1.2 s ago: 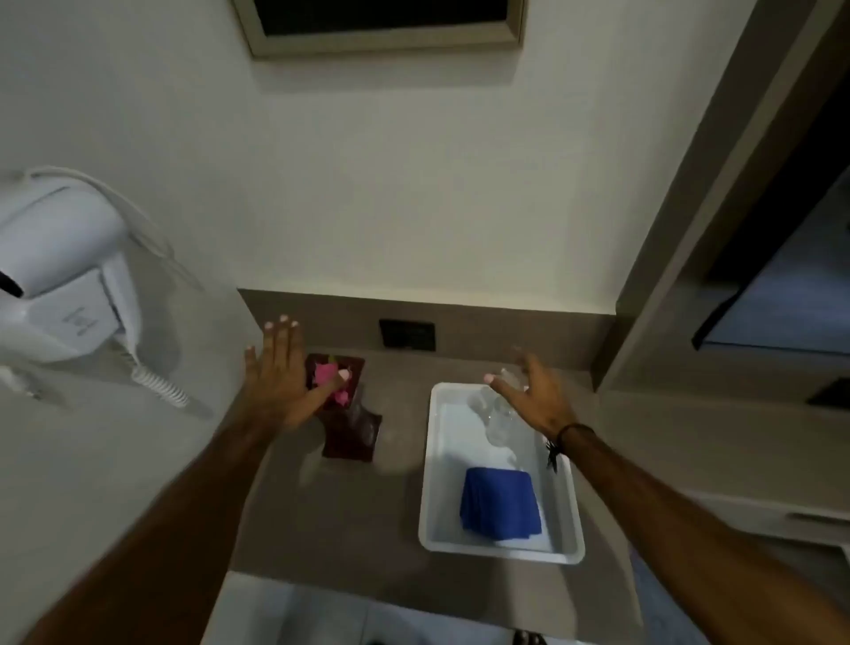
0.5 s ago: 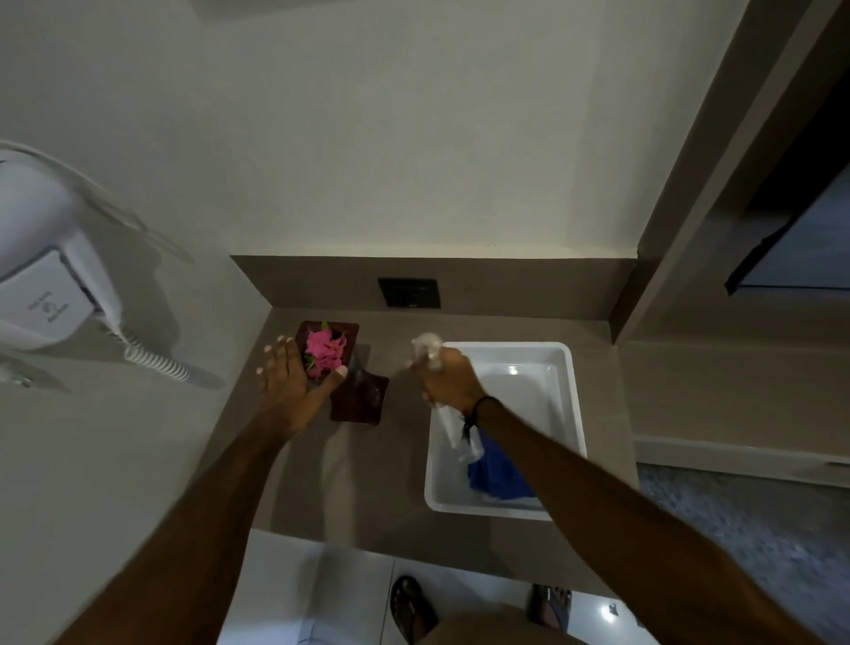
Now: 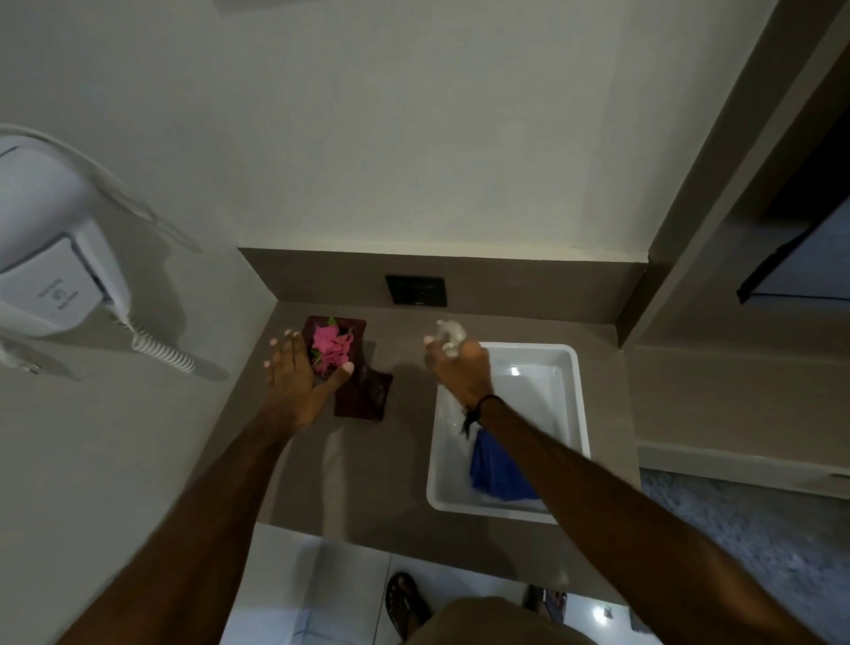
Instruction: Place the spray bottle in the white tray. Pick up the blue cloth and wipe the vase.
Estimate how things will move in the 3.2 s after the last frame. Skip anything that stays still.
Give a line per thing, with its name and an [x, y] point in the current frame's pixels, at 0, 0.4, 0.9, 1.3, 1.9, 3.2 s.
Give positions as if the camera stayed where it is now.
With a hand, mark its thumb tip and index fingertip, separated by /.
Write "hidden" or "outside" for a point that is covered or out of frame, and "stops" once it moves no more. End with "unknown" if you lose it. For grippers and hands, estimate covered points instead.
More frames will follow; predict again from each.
clear spray bottle: [456, 366] [508, 378] stops
blue cloth: [501, 471] [501, 471] [510, 471] [456, 423] [375, 377] [359, 378]
right hand: [430, 340]/[433, 352] [490, 343]/[491, 347] [511, 466]/[524, 447] [448, 408]/[457, 404] [382, 397]/[379, 396] [373, 384]/[370, 382]

